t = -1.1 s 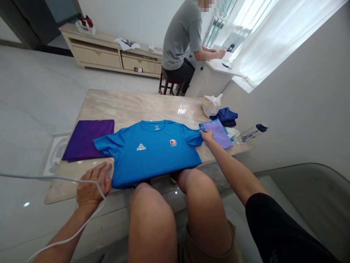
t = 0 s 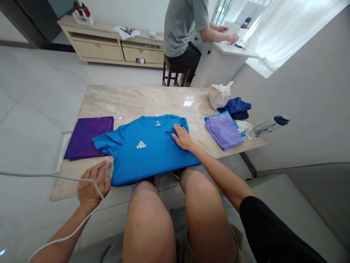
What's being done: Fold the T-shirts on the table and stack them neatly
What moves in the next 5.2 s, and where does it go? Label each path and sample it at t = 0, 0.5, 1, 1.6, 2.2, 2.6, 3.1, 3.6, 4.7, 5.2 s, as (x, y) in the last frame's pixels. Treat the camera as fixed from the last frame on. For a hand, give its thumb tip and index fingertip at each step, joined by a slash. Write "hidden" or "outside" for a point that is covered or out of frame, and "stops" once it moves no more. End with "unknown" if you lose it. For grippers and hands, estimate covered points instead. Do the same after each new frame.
bright blue T-shirt: (153, 148) (155, 147) (155, 147) (155, 147) (154, 149) (153, 148) (154, 149) (157, 149) (160, 147) (161, 146)
left hand: (107, 176)/(111, 163) (106, 175)/(111, 164) (106, 176)/(110, 164) (104, 176)/(109, 165) (87, 142)/(84, 141) (114, 139)/(105, 141) (110, 140)/(104, 142) (113, 127)/(106, 127) (146, 146)/(146, 135) (139, 136)/(136, 129)
right hand: (172, 135)/(173, 126) (172, 129)/(179, 120) (192, 136)/(194, 127) (197, 138)/(197, 131) stops

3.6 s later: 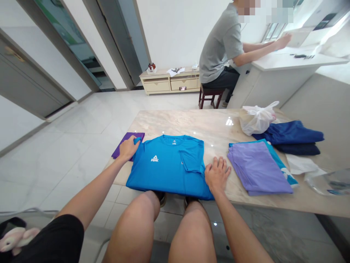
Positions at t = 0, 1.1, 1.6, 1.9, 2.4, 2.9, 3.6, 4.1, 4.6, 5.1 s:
left hand: (139, 140)/(136, 140) (160, 160)/(163, 151) (157, 151)/(158, 144) (157, 147)/(159, 142) (161, 155)/(164, 147) (160, 160)/(162, 151) (159, 160)/(163, 150) (159, 163)/(162, 154) (152, 158)/(154, 159) (154, 156)/(153, 148)
right hand: (211, 165)/(215, 157) (211, 164)/(216, 157) (211, 164)/(216, 157) (211, 164)/(216, 157) (211, 165)/(216, 157) (210, 164)/(213, 158) (187, 159)/(188, 151) (186, 165)/(187, 155) (201, 157)/(196, 156) (202, 158)/(200, 147)

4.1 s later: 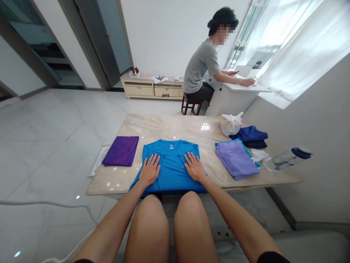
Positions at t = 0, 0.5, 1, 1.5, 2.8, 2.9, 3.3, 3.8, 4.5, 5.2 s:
bright blue T-shirt: (171, 167) (172, 169) (172, 171) (173, 167) (172, 161) (173, 162) (174, 164) (177, 174) (177, 174) (174, 160)
left hand: (160, 166)/(161, 156) (154, 160)/(154, 162) (153, 160)/(149, 152) (151, 148)/(149, 145) (147, 173)/(150, 173) (148, 173)/(150, 173) (150, 178)/(151, 178) (167, 212)/(171, 205) (135, 220)/(142, 213) (147, 151)/(145, 149)
right hand: (185, 164)/(184, 155) (198, 156)/(193, 156) (196, 157)/(193, 148) (198, 143)/(198, 140) (199, 172)/(194, 171) (197, 172)/(194, 172) (205, 177)/(202, 176) (193, 206)/(185, 203) (217, 206)/(206, 205) (183, 172)/(185, 171)

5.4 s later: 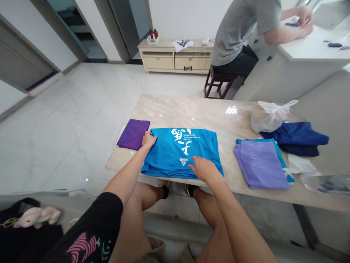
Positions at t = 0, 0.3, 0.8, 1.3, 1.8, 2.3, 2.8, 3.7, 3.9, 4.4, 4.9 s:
bright blue T-shirt: (182, 152) (182, 153) (177, 154) (177, 154) (177, 154) (175, 155) (173, 155) (182, 159) (180, 159) (171, 157) (170, 160)
left hand: (156, 137)/(152, 134) (153, 131)/(150, 127) (168, 161)/(169, 152) (187, 184)/(194, 172) (182, 185)/(187, 175) (189, 176)/(190, 170) (207, 167)/(202, 159) (212, 166)/(218, 165) (209, 165)/(214, 160) (180, 162)/(188, 162) (162, 162)/(168, 155)
right hand: (190, 166)/(192, 162) (188, 168)/(190, 163) (200, 165)/(202, 163) (207, 165)/(209, 163) (216, 160)/(222, 161) (212, 163)/(212, 165) (204, 156)/(205, 158) (217, 146)/(212, 144) (218, 143)/(213, 142) (195, 134)/(194, 134) (166, 136)/(168, 134)

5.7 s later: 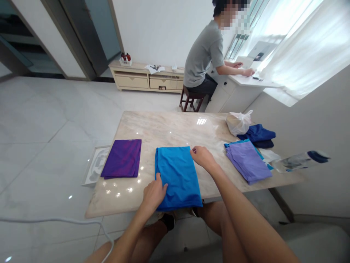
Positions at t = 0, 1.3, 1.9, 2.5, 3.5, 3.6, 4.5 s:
bright blue T-shirt: (177, 178) (175, 180) (173, 153) (173, 154) (173, 179) stops
left hand: (163, 184)/(159, 177) (163, 175)/(157, 179) (159, 150)/(157, 150) (153, 149)/(151, 151) (168, 183)/(167, 179) (166, 187)/(165, 182) (165, 191)/(169, 170)
right hand: (192, 150)/(192, 153) (186, 173)/(193, 177) (192, 146)/(192, 150) (194, 144)/(196, 149) (181, 184)/(181, 178) (183, 191)/(184, 184) (178, 189)/(174, 168)

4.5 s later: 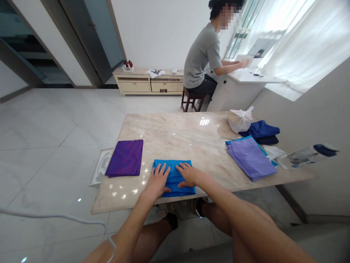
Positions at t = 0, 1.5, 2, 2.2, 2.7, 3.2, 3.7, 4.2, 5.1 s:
bright blue T-shirt: (173, 178) (188, 163) (189, 159) (208, 152) outside (292, 163) (256, 155) stops
left hand: (167, 189)/(170, 168) (168, 184)/(173, 166) (170, 172)/(170, 166) (178, 171)/(178, 164) (188, 171)/(184, 163) (188, 170)/(184, 164) (181, 166)/(178, 160) (159, 171)/(155, 156) (139, 166)/(135, 154)
right hand: (179, 187)/(175, 167) (199, 153)/(203, 155) (200, 150)/(200, 152) (218, 140)/(219, 140) outside unknown

